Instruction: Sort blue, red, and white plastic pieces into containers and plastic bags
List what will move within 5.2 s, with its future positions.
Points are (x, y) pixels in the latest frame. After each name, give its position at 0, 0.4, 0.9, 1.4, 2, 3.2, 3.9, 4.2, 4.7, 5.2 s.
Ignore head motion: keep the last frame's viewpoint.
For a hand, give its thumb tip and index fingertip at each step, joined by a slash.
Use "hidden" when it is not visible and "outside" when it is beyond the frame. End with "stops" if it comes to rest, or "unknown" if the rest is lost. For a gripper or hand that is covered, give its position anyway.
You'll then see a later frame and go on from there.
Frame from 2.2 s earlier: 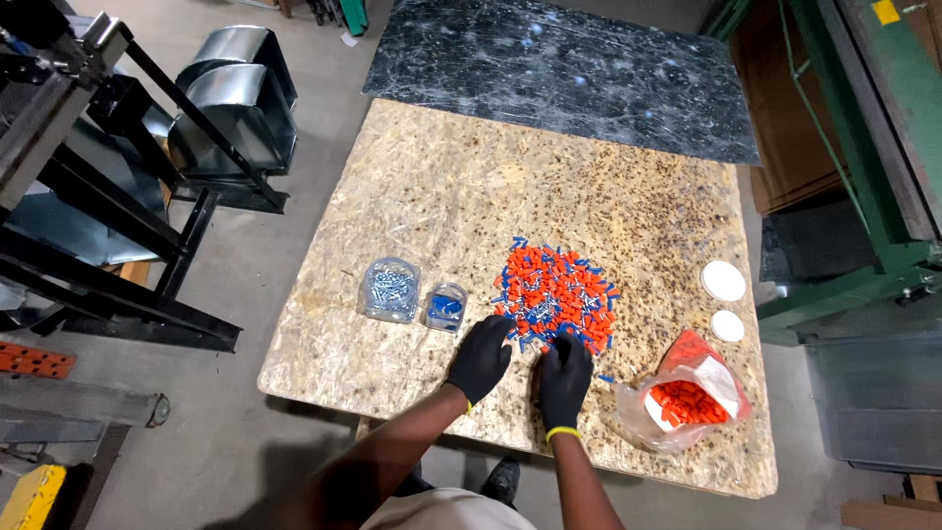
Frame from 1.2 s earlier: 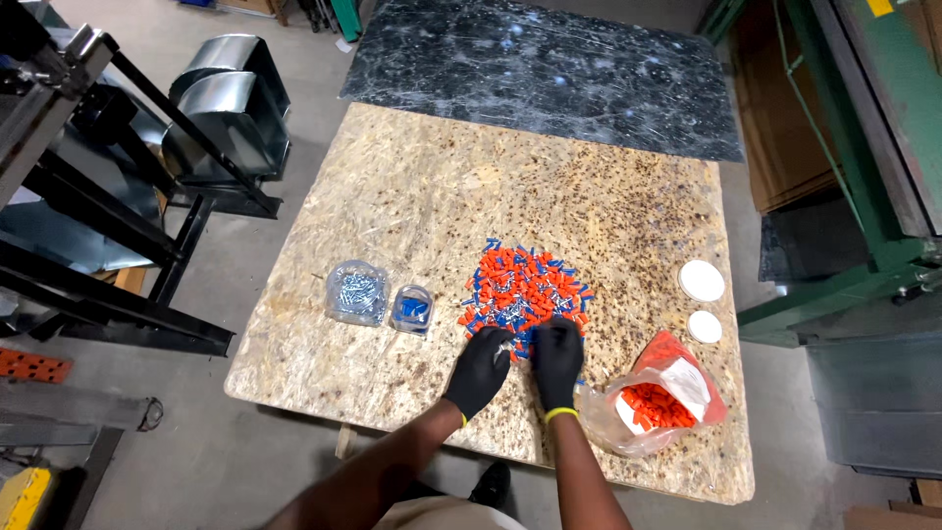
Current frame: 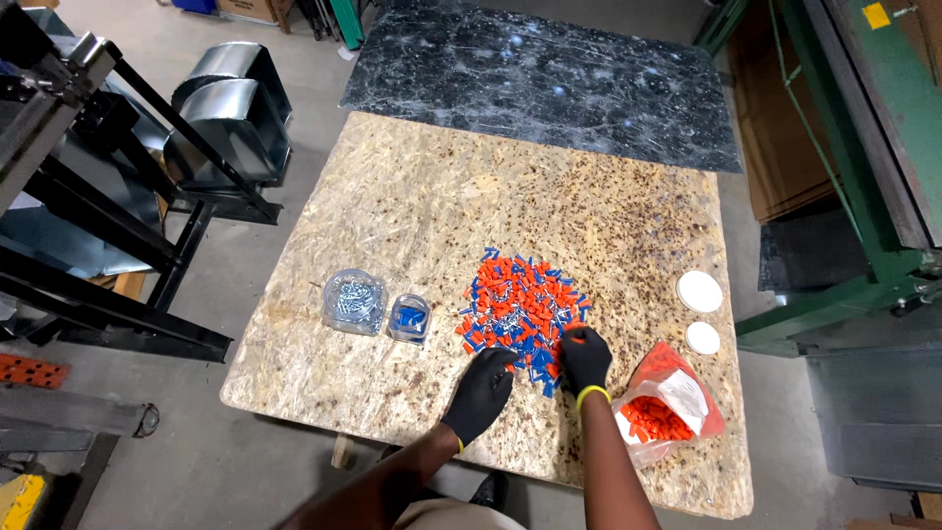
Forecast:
bunch of red plastic pieces: (577, 340) (588, 344) (607, 428) hidden hidden hidden hidden hidden hidden hidden
bunch of blue plastic pieces: hidden hidden hidden hidden hidden hidden hidden hidden (516, 390) (554, 381)
left hand: (509, 371)/(519, 355) (508, 375)/(516, 363) (520, 386)/(532, 378) (544, 390)/(554, 367) (525, 368)/(535, 348) (523, 375)/(531, 363) (508, 378)/(521, 352) (506, 378)/(520, 358) (510, 399)/(518, 373) (519, 402)/(530, 383)
right hand: (556, 342)/(563, 342) (582, 341)/(581, 325) (633, 420)/(613, 401) (691, 451)/(671, 433) (547, 404)/(565, 381) (525, 387)/(543, 357) (511, 391)/(514, 364) (511, 388)/(509, 391) (523, 389)/(522, 384) (559, 382)/(559, 365)

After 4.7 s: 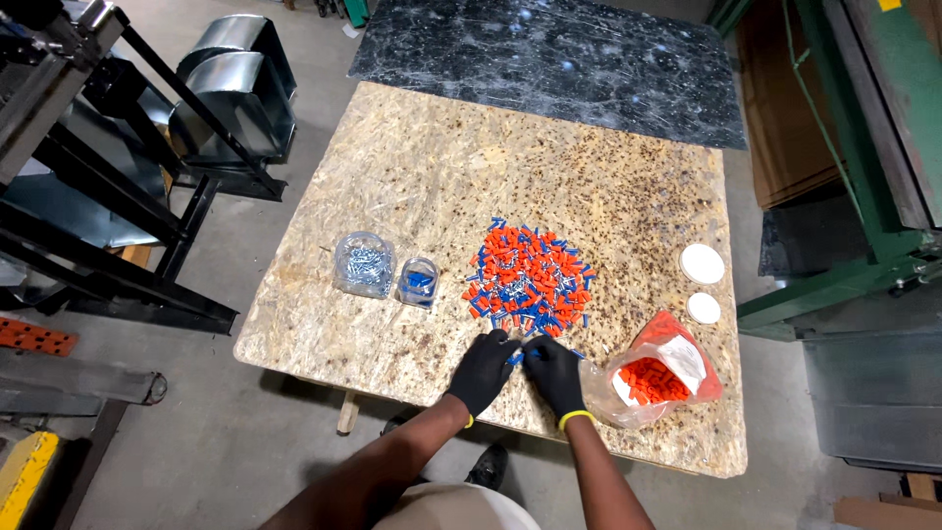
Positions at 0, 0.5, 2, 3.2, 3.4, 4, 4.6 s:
bunch of blue plastic pieces: (517, 356) (554, 349) (537, 389) (531, 377) (540, 382) (532, 393) (540, 394)
left hand: (510, 364)/(518, 340) (519, 368)/(530, 349) (503, 372)/(523, 359) (512, 331)/(518, 333) (502, 358)/(496, 339) (489, 352)/(494, 339) (509, 375)/(517, 360)
right hand: (523, 355)/(522, 351) (559, 349)/(559, 333) (561, 377)/(536, 370) (550, 368)/(530, 353) (563, 374)/(543, 360) (554, 382)/(532, 371) (561, 384)/(543, 372)

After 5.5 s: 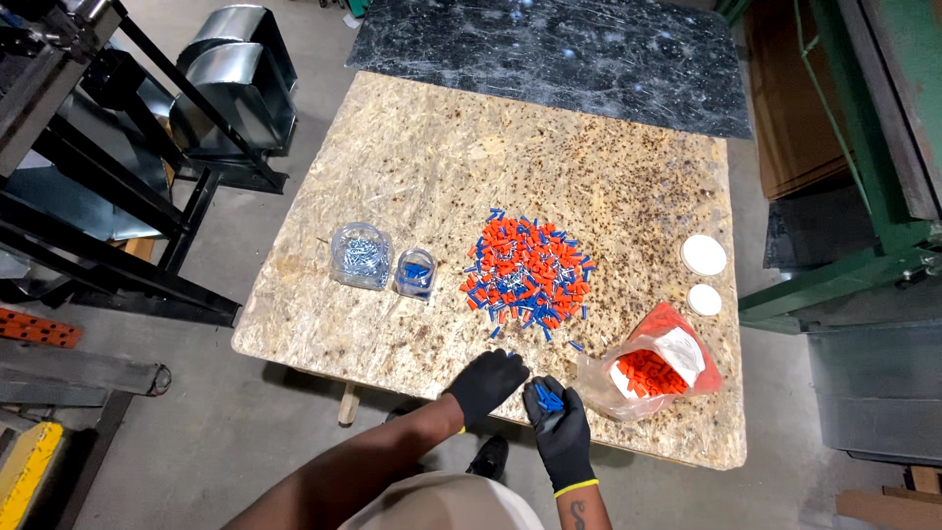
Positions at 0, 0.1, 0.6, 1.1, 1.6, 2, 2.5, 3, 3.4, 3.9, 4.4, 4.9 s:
bunch of blue plastic pieces: (548, 399) (548, 398) (544, 397) (544, 396) (523, 380) (532, 386) (529, 385) (524, 341) (470, 293) (430, 267) hidden hidden
left hand: (508, 378)/(522, 377) (508, 377)/(524, 374) (508, 378)/(524, 369) (499, 378)/(516, 367) (507, 355)/(516, 354) (498, 384)/(503, 375) (517, 372)/(517, 370) (517, 362)/(519, 367) (477, 368)/(486, 364) (447, 375)/(450, 367) (413, 325)/(413, 327) (410, 276)/(409, 276)
right hand: (571, 391)/(551, 380) (569, 388)/(549, 377) (567, 387)/(545, 377) (566, 385)/(543, 375) (539, 367)/(522, 354) (555, 377)/(533, 364) (549, 374)/(528, 362) (552, 329)/(528, 319) (501, 271)/(467, 273) (446, 229)/(428, 241) (430, 241)/(422, 239) (492, 224)/(465, 233)

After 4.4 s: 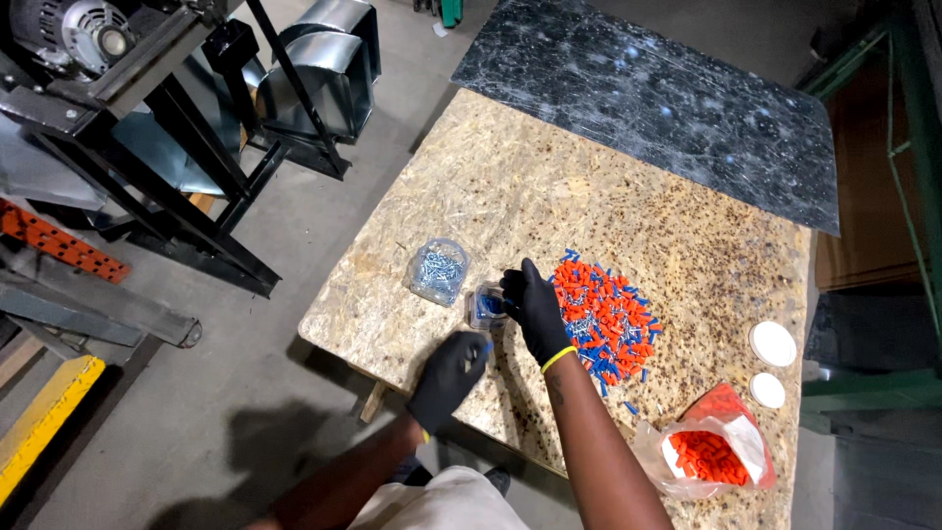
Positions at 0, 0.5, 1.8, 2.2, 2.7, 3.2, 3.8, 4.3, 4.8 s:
bunch of red plastic pieces: hidden hidden hidden hidden hidden hidden (549, 410) (571, 421) (581, 421)
left hand: (488, 352)/(488, 353) (490, 301)/(490, 302) (549, 352)/(561, 346) (542, 359)/(545, 347) (503, 302)/(501, 296) (512, 361)/(525, 341) (566, 384)/(566, 387) (565, 371)/(582, 359) (572, 355)/(582, 337)
right hand: (516, 271)/(507, 267) (582, 268)/(549, 270) (549, 379)/(552, 373) (545, 371)/(548, 366) (522, 305)/(524, 297) (583, 400)/(576, 391) (575, 398)/(560, 379) (599, 415)/(573, 395) (602, 413)/(582, 392)

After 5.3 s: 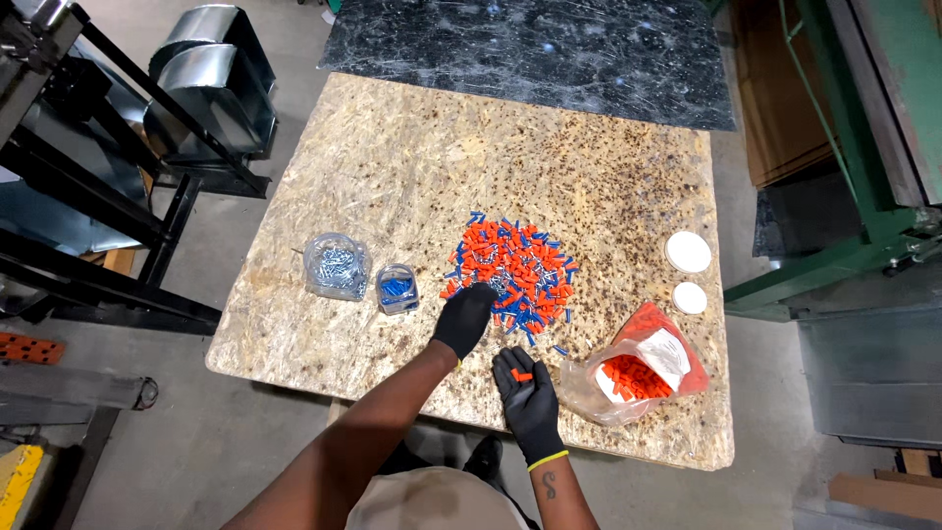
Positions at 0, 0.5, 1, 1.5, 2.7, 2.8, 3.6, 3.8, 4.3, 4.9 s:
bunch of red plastic pieces: (521, 375) (518, 366) (512, 360) (566, 386) hidden hidden hidden hidden hidden hidden
bunch of red plastic pieces: hidden hidden hidden hidden (521, 386) (521, 387) (517, 384) (520, 374) (579, 408) hidden
left hand: (491, 302)/(499, 299) (487, 306)/(491, 297) (476, 305)/(480, 290) (471, 327)/(483, 309) (491, 332)/(491, 317) (492, 329)/(495, 313) (502, 324)/(503, 313) (526, 363)/(519, 354) (487, 278)/(490, 250) (480, 263)/(485, 254)
right hand: (539, 362)/(515, 349) (537, 354)/(513, 342) (534, 349)/(515, 335) (597, 380)/(567, 360) (542, 381)/(522, 365) (543, 381)/(522, 366) (536, 371)/(512, 362) (540, 365)/(519, 351) (591, 391)/(581, 378) (658, 391)/(625, 375)

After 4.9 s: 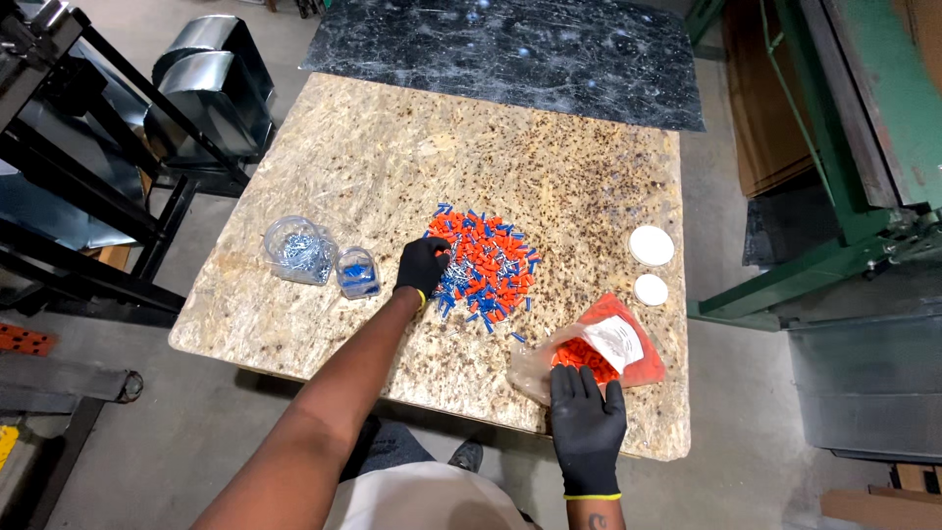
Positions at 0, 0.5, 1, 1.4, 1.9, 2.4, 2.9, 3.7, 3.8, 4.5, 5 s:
bunch of red plastic pieces: (440, 250) (464, 271) (503, 348) (558, 386) (591, 374) hidden hidden hidden hidden hidden hidden
left hand: (446, 255)/(452, 247) (467, 268)/(470, 250) (489, 346)/(514, 319) (450, 315)/(462, 312) (488, 301)/(492, 275) (499, 316)/(516, 292) (453, 312)/(463, 294) (445, 342)/(450, 320) (445, 338)/(449, 321) (443, 322)/(453, 305) (462, 337)/(474, 308)
right hand: (614, 382)/(586, 367) (550, 363)/(531, 351) (526, 346)/(510, 328) (579, 382)/(560, 360) (611, 378)/(600, 376) (508, 349)/(506, 338) (477, 326)/(490, 301) (475, 335)/(475, 303) (475, 333)/(475, 302) (469, 340)/(468, 319) (467, 345)/(472, 317)

